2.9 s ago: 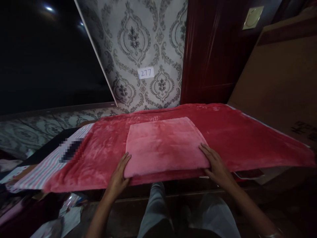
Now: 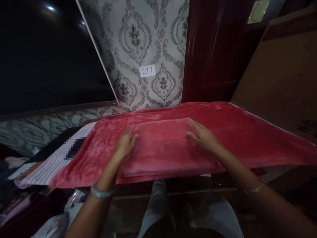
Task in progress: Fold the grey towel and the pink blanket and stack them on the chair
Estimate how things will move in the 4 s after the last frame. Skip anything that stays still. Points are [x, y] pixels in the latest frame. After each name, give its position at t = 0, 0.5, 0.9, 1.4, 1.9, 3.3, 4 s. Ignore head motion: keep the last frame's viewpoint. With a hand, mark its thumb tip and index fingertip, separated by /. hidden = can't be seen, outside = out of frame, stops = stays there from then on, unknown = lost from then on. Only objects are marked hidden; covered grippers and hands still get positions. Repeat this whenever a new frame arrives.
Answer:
left hand: [137, 135]/[136, 127] [157, 130]/[153, 125] [157, 131]/[153, 126] [154, 131]/[150, 125] [148, 139]/[144, 131] [165, 154]/[162, 143] [165, 154]/[162, 143]
right hand: [187, 132]/[187, 119] [168, 129]/[167, 124] [169, 130]/[167, 125] [170, 130]/[170, 124] [180, 135]/[180, 128] [170, 151]/[167, 142] [170, 151]/[167, 141]

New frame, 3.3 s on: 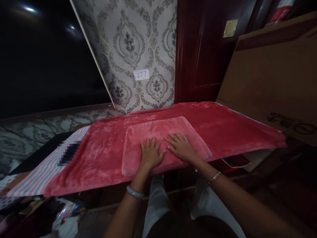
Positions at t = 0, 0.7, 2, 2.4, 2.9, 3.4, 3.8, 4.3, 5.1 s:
folded pink blanket: [162, 143] [162, 143] [163, 142] [166, 133] stops
left hand: [164, 149]/[160, 140] [164, 150]/[160, 140] [129, 143]/[126, 140] [132, 133]/[124, 124] [136, 140]/[135, 140] [138, 143]/[134, 139] [148, 144]/[147, 136] [158, 149]/[156, 139] [158, 148]/[155, 138]
right hand: [168, 147]/[165, 138] [168, 147]/[165, 138] [192, 132]/[188, 129] [192, 120]/[190, 111] [196, 129]/[191, 129] [196, 135]/[192, 130] [177, 138]/[173, 130] [170, 145]/[167, 137] [170, 144]/[167, 136]

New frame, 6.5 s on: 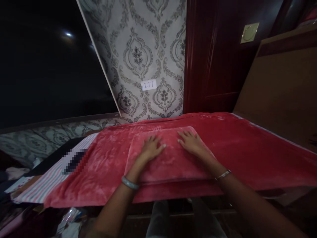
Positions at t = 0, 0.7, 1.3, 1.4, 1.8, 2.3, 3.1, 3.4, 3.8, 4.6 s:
left hand: [165, 145]/[161, 137] [155, 141]/[151, 135] [165, 142]/[162, 135] [168, 145]/[165, 137] [169, 146]/[166, 138] [160, 155]/[159, 146] [137, 161]/[134, 154] [138, 161]/[135, 154] [134, 164]/[129, 155] [134, 182]/[133, 168]
right hand: [179, 140]/[178, 133] [175, 138]/[176, 132] [171, 140]/[169, 133] [171, 143]/[169, 136] [171, 144]/[170, 137] [187, 156]/[184, 148] [205, 152]/[200, 149] [206, 154]/[202, 149] [209, 155]/[205, 148] [212, 175]/[207, 158]

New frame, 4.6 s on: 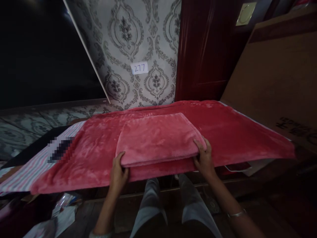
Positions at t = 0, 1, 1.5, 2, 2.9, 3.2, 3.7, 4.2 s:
folded pink blanket: [158, 138] [161, 129] [161, 154] stops
left hand: [125, 165]/[123, 153] [95, 106]/[97, 105] unknown
right hand: [196, 155]/[192, 140] [219, 91]/[223, 80] [185, 124]/[187, 127] [194, 135]/[191, 128] [191, 138]/[189, 131] stops

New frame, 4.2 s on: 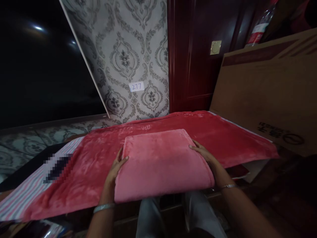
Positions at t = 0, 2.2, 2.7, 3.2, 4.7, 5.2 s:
folded pink blanket: [161, 163] [209, 144] hidden hidden hidden hidden
right hand: [189, 146]/[186, 139] [242, 139]/[228, 122] unknown

